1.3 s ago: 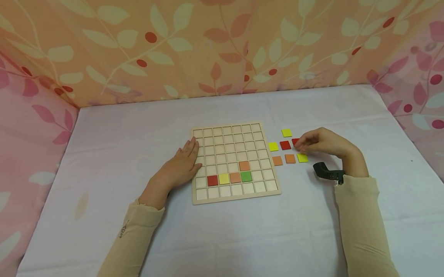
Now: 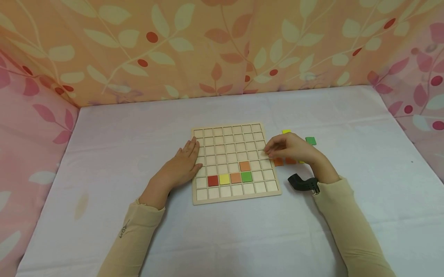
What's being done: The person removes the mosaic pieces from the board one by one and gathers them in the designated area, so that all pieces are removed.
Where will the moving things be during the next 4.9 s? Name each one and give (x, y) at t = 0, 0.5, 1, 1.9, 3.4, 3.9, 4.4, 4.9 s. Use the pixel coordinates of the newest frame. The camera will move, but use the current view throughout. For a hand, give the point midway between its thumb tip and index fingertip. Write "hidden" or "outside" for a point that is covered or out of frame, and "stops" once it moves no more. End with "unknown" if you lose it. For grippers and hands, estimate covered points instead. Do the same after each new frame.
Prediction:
right hand: (266, 156) (255, 161) (249, 163) (244, 164) (244, 165) (246, 165) stops

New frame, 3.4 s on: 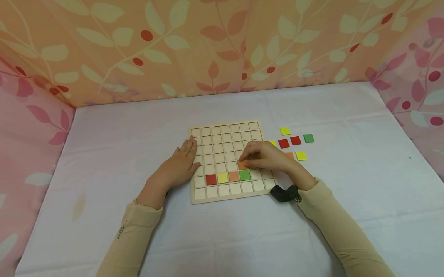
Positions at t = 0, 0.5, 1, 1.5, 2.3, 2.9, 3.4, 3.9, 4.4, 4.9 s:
orange square tile: (243, 165) (243, 165) (243, 165) (245, 165) (258, 163) (270, 161) (277, 158) (286, 154) (292, 151) (298, 150)
right hand: (242, 164) (243, 164) (243, 164) (245, 163) (258, 162) (270, 158) (279, 154) (286, 152) (293, 148) (299, 146)

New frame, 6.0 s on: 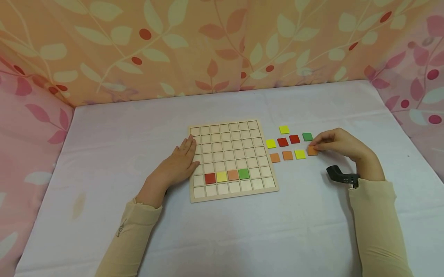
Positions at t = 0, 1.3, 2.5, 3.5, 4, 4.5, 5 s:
right hand: (313, 147) (314, 146) (296, 147) (247, 161) (228, 165) (212, 171) (207, 175)

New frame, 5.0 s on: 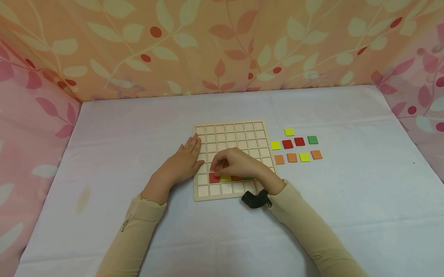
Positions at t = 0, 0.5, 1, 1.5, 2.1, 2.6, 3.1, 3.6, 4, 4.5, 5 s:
red square tile: (214, 178) (214, 178) (214, 178) (214, 179) (214, 179) (218, 177) (226, 176) (236, 175) (240, 174) (247, 175) (255, 175)
right hand: (212, 174) (211, 177) (212, 177) (212, 176) (211, 176) (215, 175) (224, 173) (233, 172) (238, 172) (246, 172) (255, 172)

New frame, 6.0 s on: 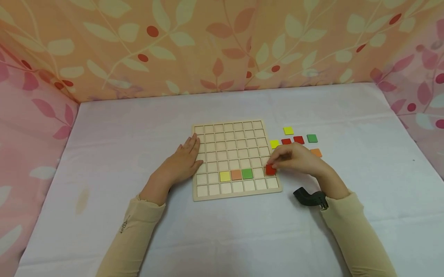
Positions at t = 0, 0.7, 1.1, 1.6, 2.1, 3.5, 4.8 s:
red square tile: (271, 170) (281, 170) stops
right hand: (271, 167) (280, 167) (282, 168) (283, 167) (283, 168) (279, 167) (227, 172)

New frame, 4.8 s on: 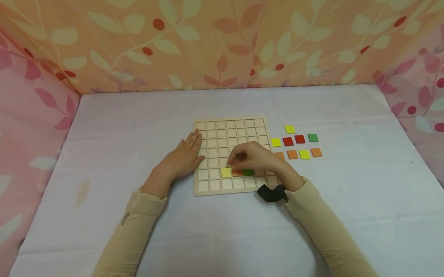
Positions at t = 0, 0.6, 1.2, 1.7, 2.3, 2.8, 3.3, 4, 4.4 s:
yellow square tile: (226, 172) (226, 172) (225, 173) (226, 173) (226, 174) (226, 173) (228, 172) (233, 171) (237, 170)
right hand: (230, 168) (224, 171) (223, 175) (223, 174) (222, 172) (223, 172) (225, 171) (231, 168) (235, 167)

